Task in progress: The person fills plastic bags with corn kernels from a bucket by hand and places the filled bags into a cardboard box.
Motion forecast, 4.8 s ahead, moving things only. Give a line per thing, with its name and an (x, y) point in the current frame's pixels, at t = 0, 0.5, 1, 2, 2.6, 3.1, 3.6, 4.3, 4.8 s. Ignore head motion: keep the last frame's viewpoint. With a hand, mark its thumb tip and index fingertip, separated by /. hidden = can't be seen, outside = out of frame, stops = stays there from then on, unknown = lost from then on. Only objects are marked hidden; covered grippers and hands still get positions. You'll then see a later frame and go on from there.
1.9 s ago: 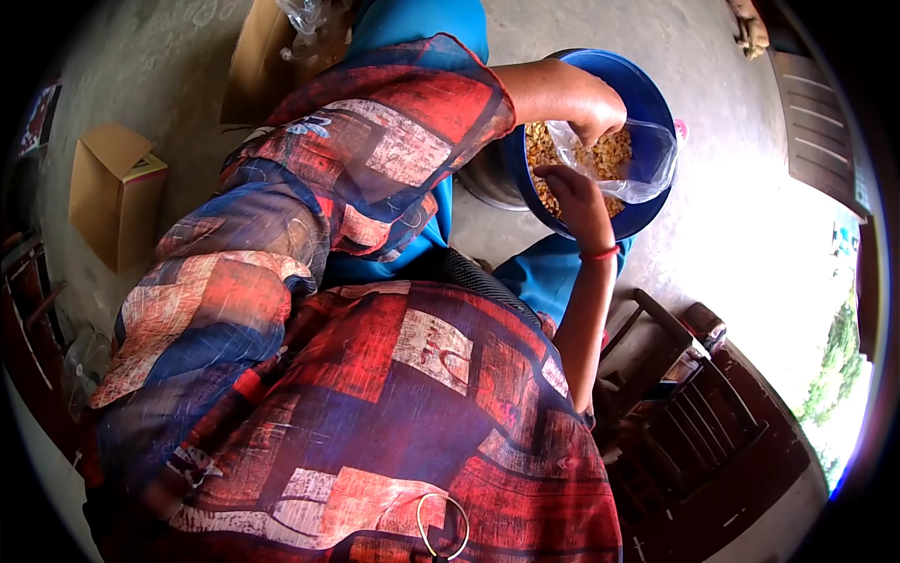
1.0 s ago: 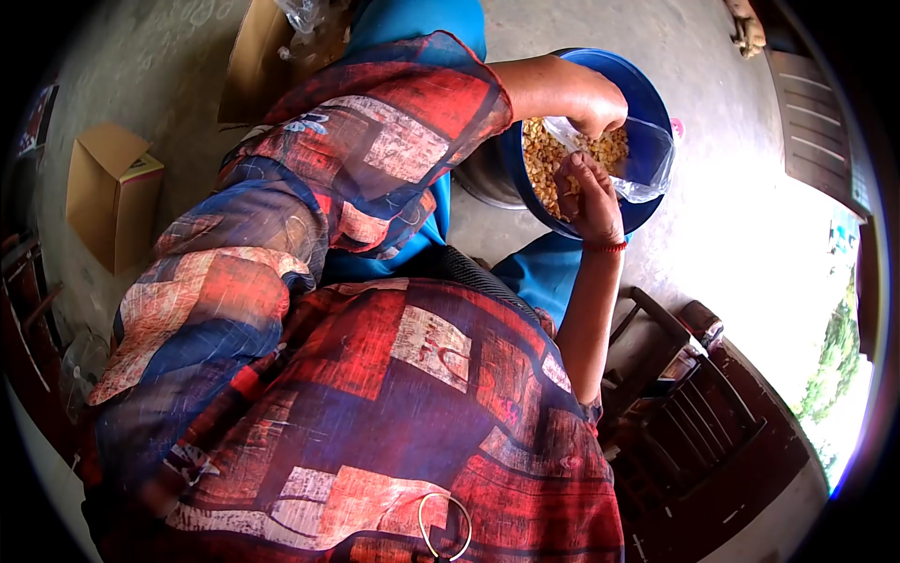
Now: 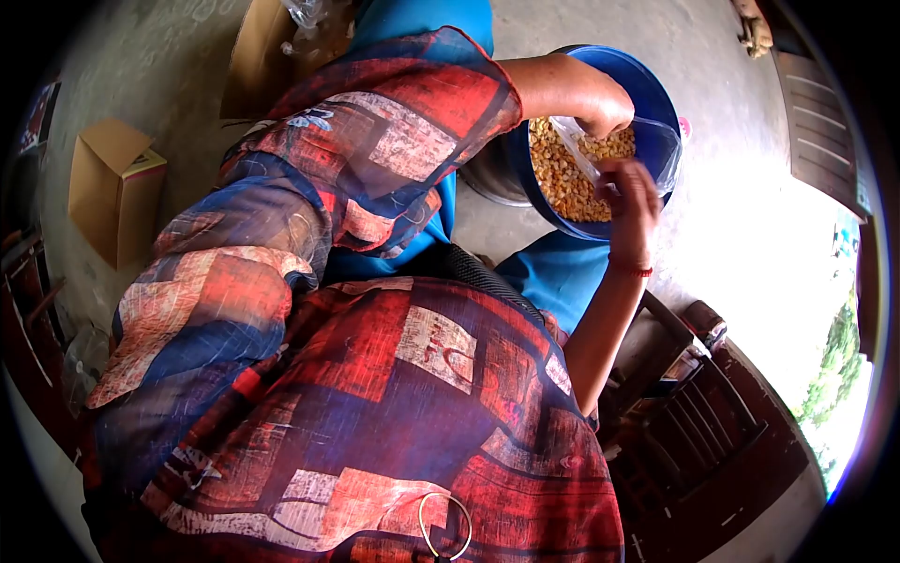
right hand: (627, 170)/(608, 165) (536, 180)/(534, 177) (607, 156)/(591, 161) (653, 142)/(637, 133) (534, 170)/(532, 160) (590, 149)/(577, 167) (645, 150)/(627, 149) (547, 174)/(542, 164) (551, 157)/(543, 166)

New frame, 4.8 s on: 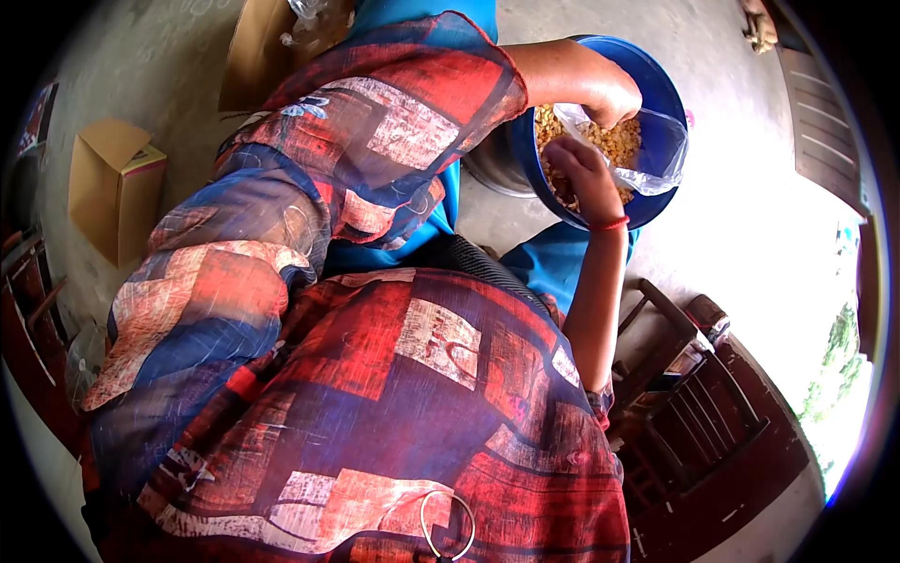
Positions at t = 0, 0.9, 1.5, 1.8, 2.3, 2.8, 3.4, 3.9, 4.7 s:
clear plastic bag: (627, 146) (615, 146) (627, 146) (632, 142) (619, 113) (623, 100) (614, 124) (624, 110) (624, 107)
left hand: (604, 120)/(613, 120) (602, 120)/(614, 121) (618, 109)/(633, 113) (663, 80)/(682, 89) (696, 37)/(712, 37) (710, 52)/(726, 23) (648, 73)/(679, 62) (645, 73)/(677, 67) (654, 72)/(680, 69)
right hand: (556, 148)/(547, 157) (676, 145)/(662, 132) (665, 172)/(698, 162) (686, 184)/(683, 176) (709, 182)/(710, 175) (729, 179)/(725, 158) (600, 188)/(591, 183) (597, 158)/(602, 136) (623, 129)/(615, 118)

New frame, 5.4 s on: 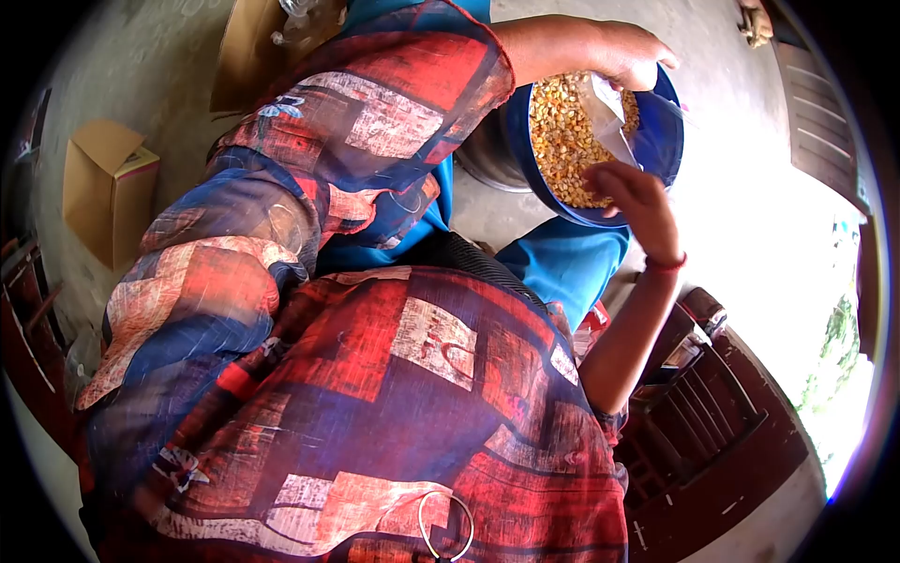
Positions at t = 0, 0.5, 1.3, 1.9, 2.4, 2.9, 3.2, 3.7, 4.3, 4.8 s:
left hand: (634, 76)/(671, 67) (625, 87)/(662, 89) (578, 103)/(594, 101) (609, 91)/(618, 87) (616, 87)/(626, 84) (621, 76)/(655, 78) (618, 84)/(632, 97) (599, 89)/(600, 92) (610, 88)/(611, 86) (607, 98)/(609, 92)
right hand: (610, 174)/(599, 170) (552, 164)/(561, 155) (664, 143)/(649, 145) (675, 154)/(658, 140) (529, 156)/(534, 148) (586, 138)/(566, 137) (583, 141)/(570, 154) (689, 132)/(681, 124) (657, 146)/(642, 137) (528, 149)/(531, 143)

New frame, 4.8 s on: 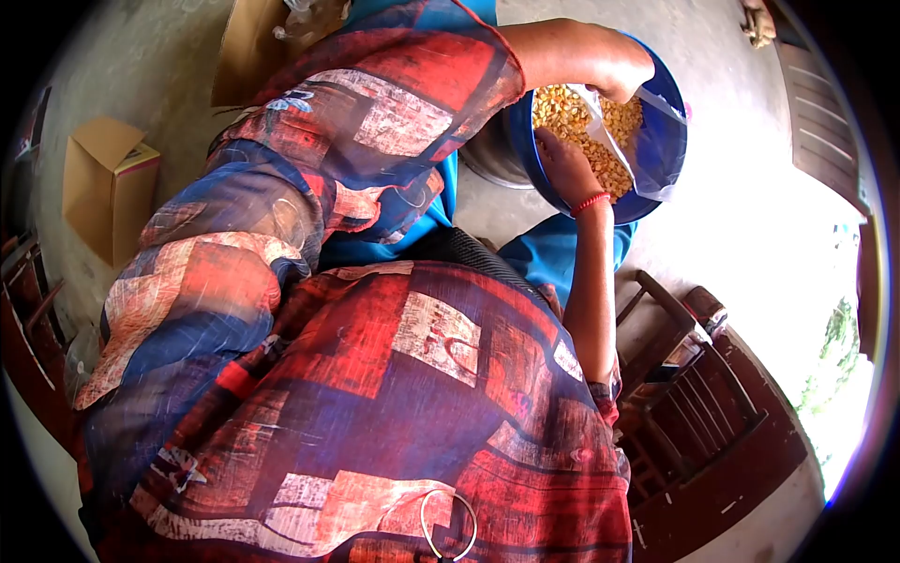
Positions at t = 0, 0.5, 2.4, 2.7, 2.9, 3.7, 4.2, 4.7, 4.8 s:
right hand: (531, 145)/(534, 140) (578, 131)/(567, 144) (538, 141)/(533, 150) (575, 126)/(563, 138) (565, 132)/(555, 146) (673, 144)/(662, 126) (543, 141)/(546, 120) (559, 132)/(546, 150) (565, 127)/(550, 145)

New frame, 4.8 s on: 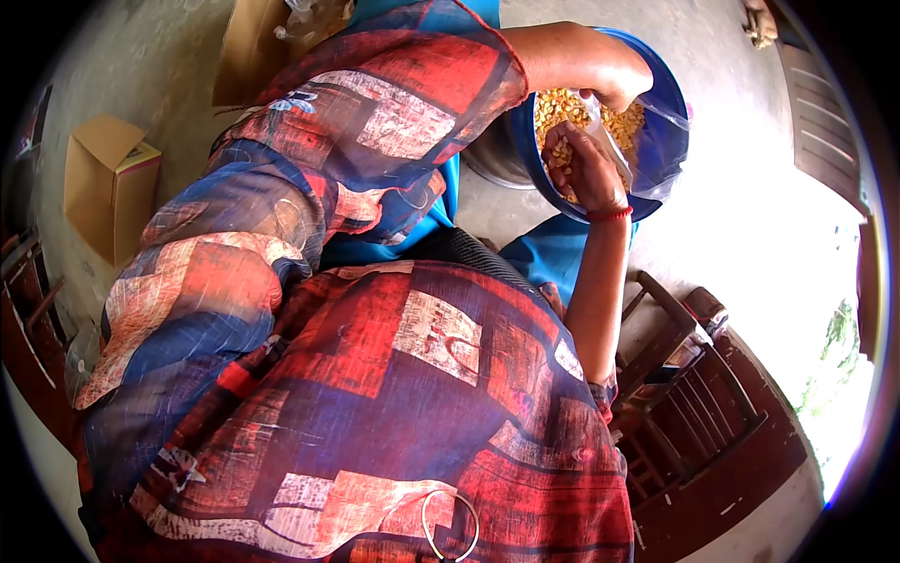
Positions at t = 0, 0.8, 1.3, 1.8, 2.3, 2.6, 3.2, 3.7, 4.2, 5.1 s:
clear plastic bag: (636, 139) (628, 135) (645, 134) (628, 123) (627, 118) (629, 123) (637, 133) (638, 136) (642, 140) (653, 138)
left hand: (609, 97)/(604, 95) (608, 99)/(602, 96) (615, 119)/(624, 109) (591, 109)/(593, 101) (565, 135)/(568, 131) (572, 146)/(575, 148) (570, 171)/(585, 166) (563, 170)/(583, 165) (561, 173)/(582, 169) (609, 126)/(621, 122)
right hand: (568, 129)/(552, 146) (675, 135)/(663, 122) (565, 157)/(561, 167) (560, 156)/(554, 168) (566, 150)/(561, 159) (566, 150)/(566, 148) (586, 174)/(585, 172) (585, 174)/(584, 177) (586, 180)/(586, 180) (700, 151)/(687, 147)

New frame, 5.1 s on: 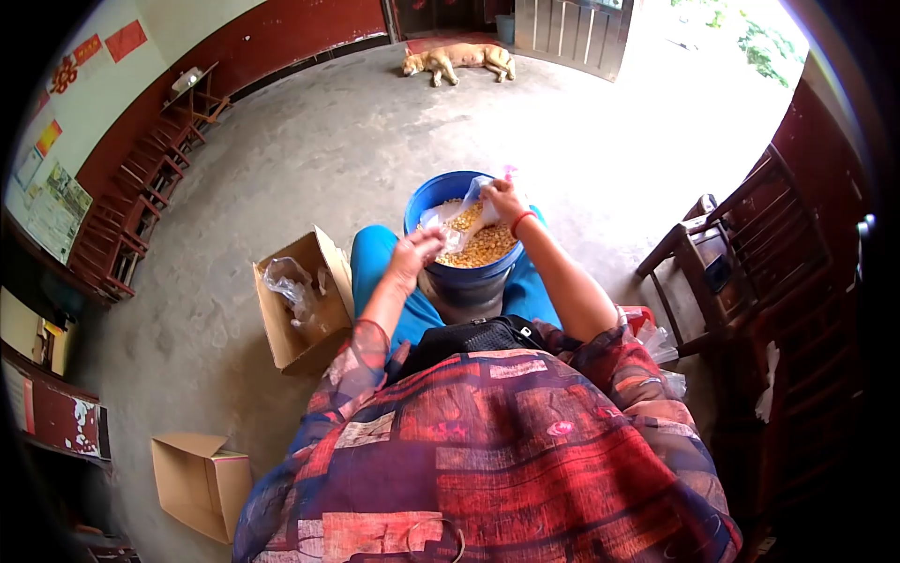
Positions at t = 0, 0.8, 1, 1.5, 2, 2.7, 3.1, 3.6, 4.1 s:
clear plastic bag: (461, 218) (462, 241) (462, 243) (470, 246) (459, 223) (471, 246) stops
left hand: (436, 242)/(441, 233) (446, 207)/(444, 188) (437, 212)/(430, 192) (451, 217)/(455, 221) (402, 169)/(416, 180) (440, 256)/(429, 242) (415, 238)/(418, 239) (448, 258)/(440, 250) (409, 237)/(415, 236)
right hand: (484, 188)/(482, 196) (458, 208)/(452, 204) (452, 210)/(447, 206) (457, 212)/(449, 207) (464, 165)/(468, 142) (514, 231)/(522, 215) (526, 247)/(527, 239) (519, 248)/(520, 252) (528, 232)/(526, 245)

